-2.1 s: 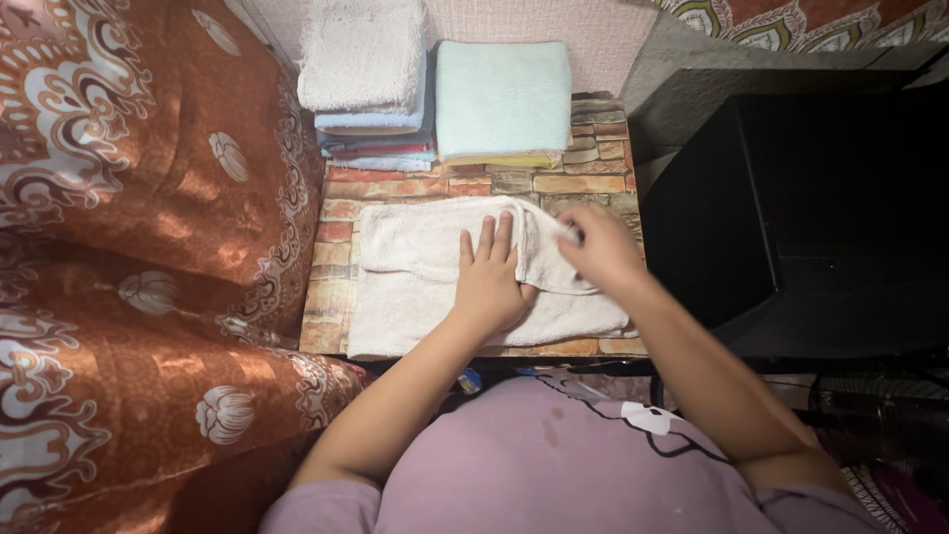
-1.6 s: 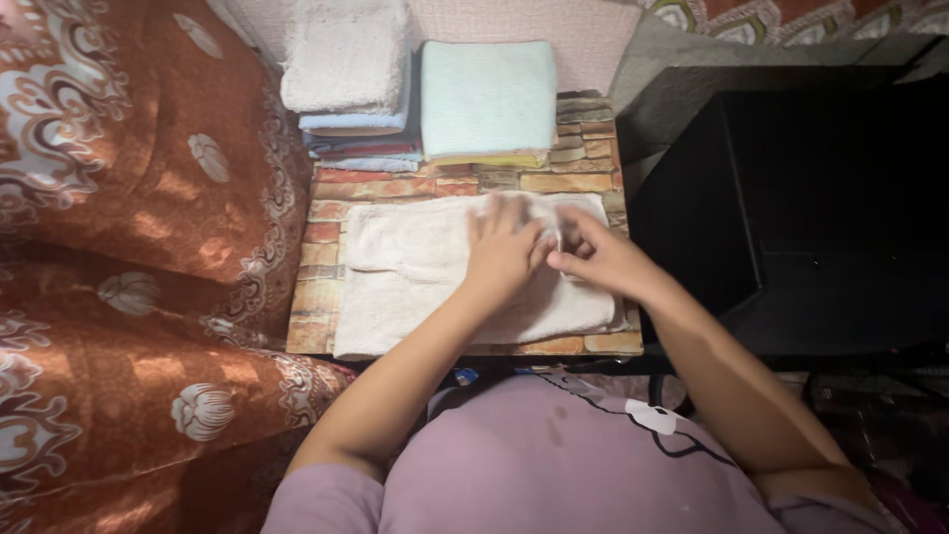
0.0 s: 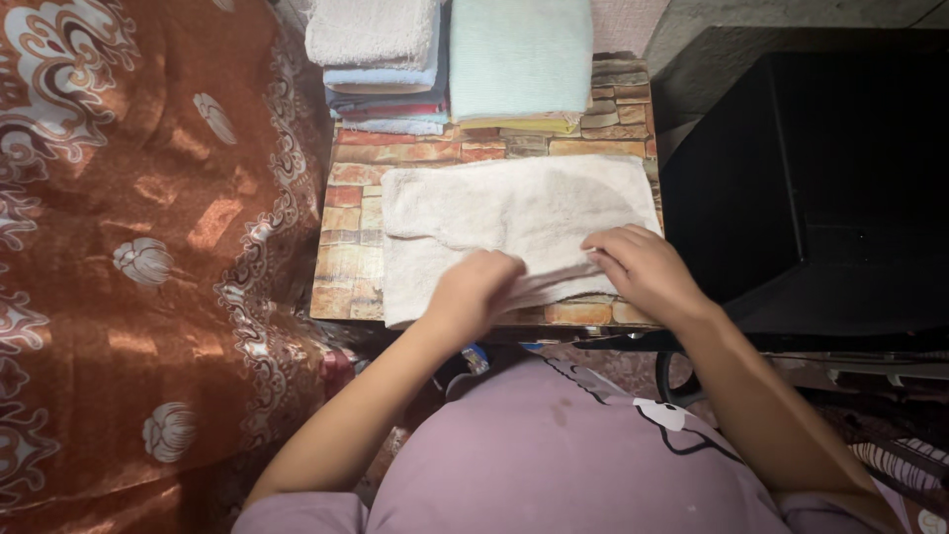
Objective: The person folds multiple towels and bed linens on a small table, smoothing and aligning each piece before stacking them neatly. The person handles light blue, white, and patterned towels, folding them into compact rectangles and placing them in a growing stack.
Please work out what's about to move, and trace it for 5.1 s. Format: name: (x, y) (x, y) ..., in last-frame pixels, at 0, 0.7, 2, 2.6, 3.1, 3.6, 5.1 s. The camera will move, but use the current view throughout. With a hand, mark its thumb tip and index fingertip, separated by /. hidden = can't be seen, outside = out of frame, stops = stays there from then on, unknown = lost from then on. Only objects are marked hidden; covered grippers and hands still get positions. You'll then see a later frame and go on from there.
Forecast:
cream towel: (519, 231) (518, 241) (531, 239) (528, 231) (526, 229) (546, 221) (556, 195)
left hand: (517, 292)/(524, 283) (521, 317)/(526, 294) (449, 299)/(451, 273) (414, 236)/(411, 218) (401, 240)/(390, 220) (423, 243)/(391, 227) (545, 239)/(528, 187)
right hand: (594, 261)/(587, 254) (602, 307)/(596, 285) (638, 266)/(611, 250) (630, 200)/(637, 156) (530, 244)/(523, 201) (499, 254)/(488, 199) (540, 217)/(530, 173)

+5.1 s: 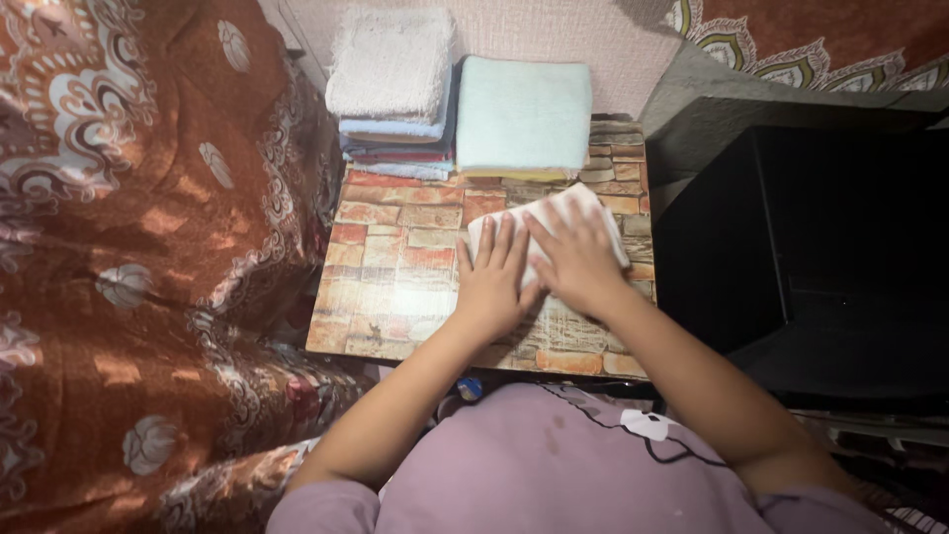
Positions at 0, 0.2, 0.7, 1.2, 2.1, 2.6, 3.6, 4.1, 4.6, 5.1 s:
cream towel: (546, 237) (545, 243) (562, 198) (576, 37) (564, 53) (551, 84) stops
white frayed towel: (390, 64) (390, 64) (390, 64) (390, 64) (390, 64) (423, 33) (505, 272) (522, 285) (549, 301) (555, 302)
left hand: (536, 278)/(520, 229) (521, 269)/(486, 226) (546, 212)/(545, 176) (527, 39)/outside (480, 57)/(460, 8) (434, 54)/(418, 33) (517, 258)/(510, 255) (493, 256)/(480, 251) (489, 257)/(492, 261) (524, 282)/(515, 270)
right hand: (531, 257)/(522, 216) (560, 239)/(567, 198) (595, 190)/(598, 152) (632, 56)/(648, 12) (561, 82)/(545, 48) (512, 136)/(511, 95) (526, 256)/(522, 246) (530, 252)/(525, 254) (547, 241)/(541, 238) (535, 238)/(533, 228)

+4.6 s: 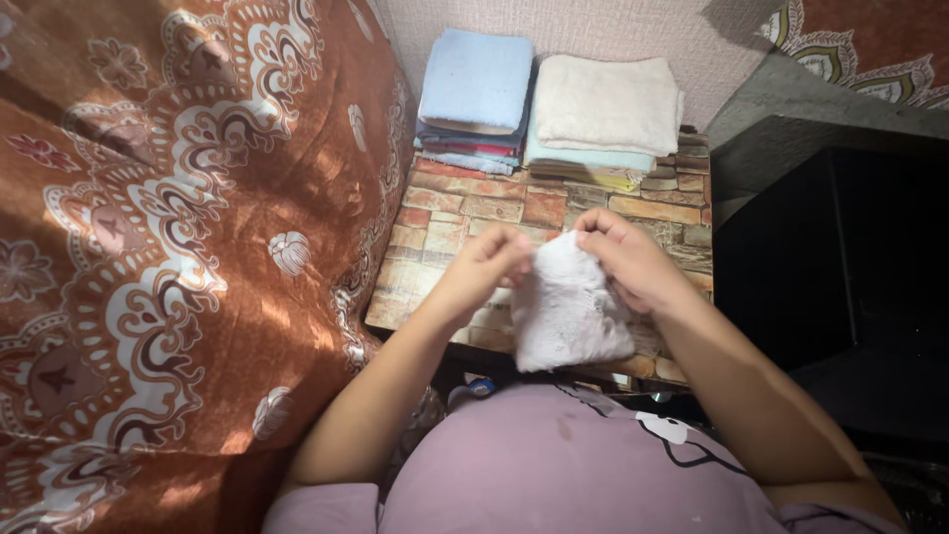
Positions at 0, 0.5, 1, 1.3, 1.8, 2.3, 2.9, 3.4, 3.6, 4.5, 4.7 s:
white frayed towel: (569, 303) (577, 303) (563, 313) (560, 290) (540, 294) (564, 271) (529, 270) (548, 278) (538, 272) (549, 270) (542, 281)
left hand: (526, 249)/(527, 254) (557, 275)/(549, 264) (532, 246)/(542, 223) (530, 266)/(532, 237) (541, 263)/(526, 242) (467, 224)/(475, 202) (483, 335)/(487, 312) (550, 299)/(537, 240) (558, 295)/(545, 236) (592, 262)/(608, 268) (540, 246)/(552, 247)
right hand: (581, 242)/(576, 239) (574, 236)/(573, 226) (553, 281)/(548, 248) (581, 241)/(573, 244) (568, 274)/(556, 260) (627, 274)/(614, 245) (593, 347)/(580, 311) (606, 287)/(619, 239) (646, 269)/(677, 230) (649, 276)/(605, 248) (606, 276)/(593, 242)

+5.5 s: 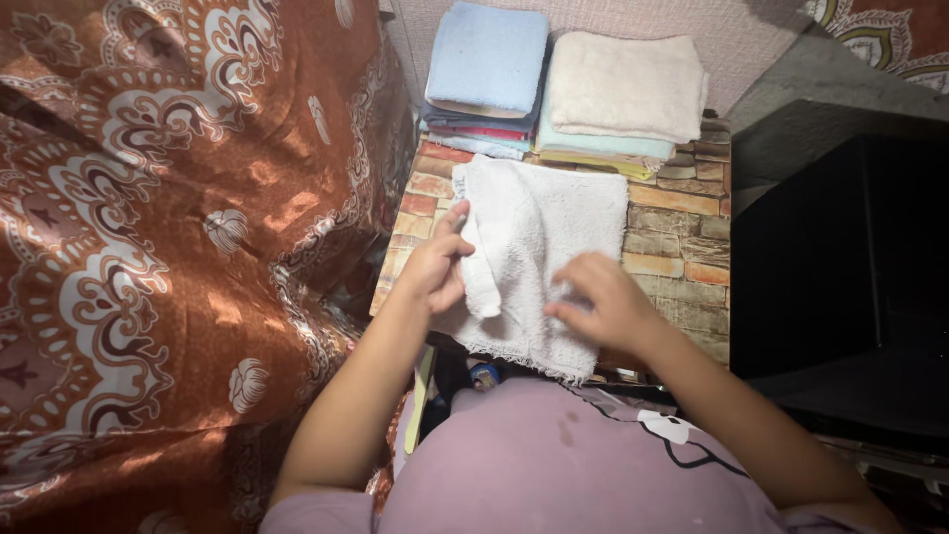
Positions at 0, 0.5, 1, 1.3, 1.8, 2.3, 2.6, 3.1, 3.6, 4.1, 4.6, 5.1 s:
white frayed towel: (534, 264) (536, 255) (535, 257) (539, 257) (545, 243) (543, 259) (542, 251) (542, 251) (549, 270) (563, 279) (559, 259) (544, 252)
left hand: (468, 246)/(472, 204) (476, 260)/(472, 212) (448, 249)/(445, 204) (450, 289)/(467, 228) (471, 264)/(475, 220) (475, 244)/(486, 200) (500, 316)/(487, 290) (477, 259)/(439, 227) (487, 243)/(472, 229) (496, 261)/(495, 258) (464, 214)/(458, 191) (476, 280)/(479, 263)
right hand: (548, 312)/(556, 277) (575, 292)/(590, 281) (610, 302)/(618, 288) (564, 293)/(566, 240) (521, 323)/(514, 268) (571, 273)/(585, 223) (552, 351)/(555, 310) (580, 280)/(588, 269) (595, 256)/(628, 226) (624, 234)/(604, 239) (639, 223)/(642, 167) (635, 272)/(618, 255)

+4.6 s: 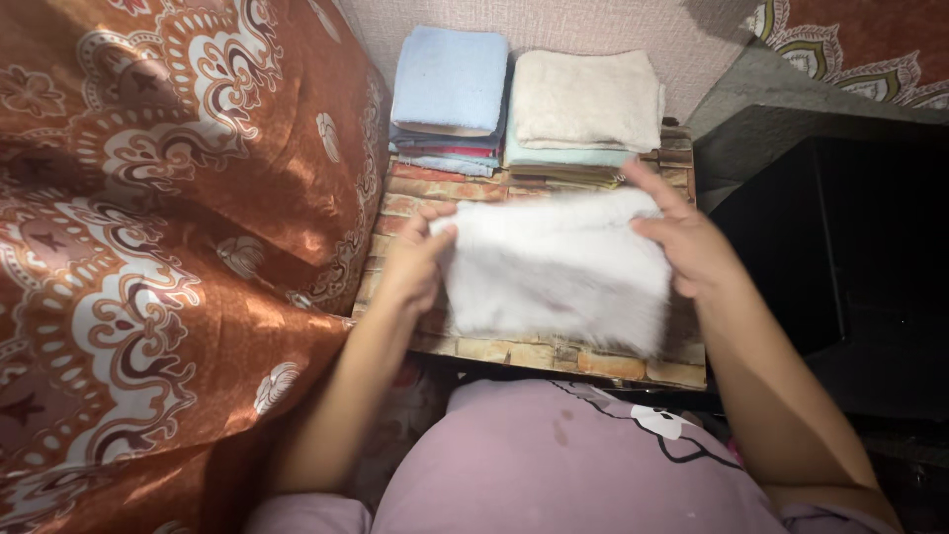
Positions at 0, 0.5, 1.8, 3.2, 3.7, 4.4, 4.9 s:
white frayed towel: (555, 267) (540, 261) (538, 254) (494, 274) (481, 268) (487, 277) (569, 270)
left hand: (458, 227)/(451, 204) (473, 292)/(475, 274) (547, 298)/(536, 247) (467, 265)/(475, 251) (441, 265)/(450, 250) (476, 279)/(446, 261) (555, 266)/(549, 230)
right hand: (630, 228)/(629, 174) (628, 276)/(611, 260) (578, 250)/(617, 207) (493, 285)/(477, 227) (490, 241)/(493, 189) (494, 270)/(487, 216) (610, 251)/(564, 241)

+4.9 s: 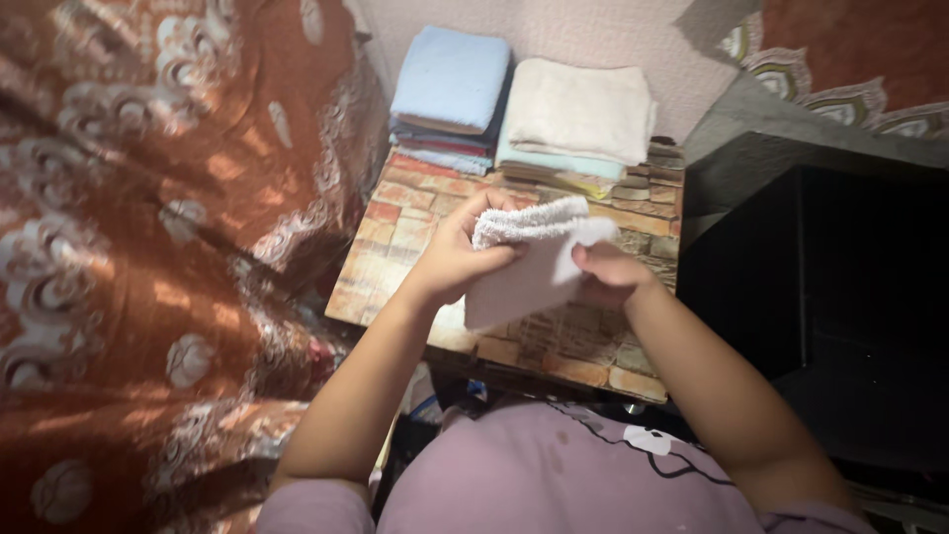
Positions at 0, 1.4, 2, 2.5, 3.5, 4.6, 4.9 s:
white frayed towel: (534, 261) outside outside hidden hidden hidden hidden
light blue towel: (451, 80) (451, 80) (451, 80) (451, 80) (527, 186) (534, 285) (549, 293)
left hand: (520, 255)/(516, 220) outside outside (625, 196)/(635, 183) (491, 140)/(497, 121) (526, 237)/(533, 241) (559, 285)/(550, 252)
right hand: (584, 251)/(546, 242) outside outside (655, 273)/(645, 235) (545, 208)/(539, 157) (599, 259)/(618, 223) (596, 244)/(584, 226)

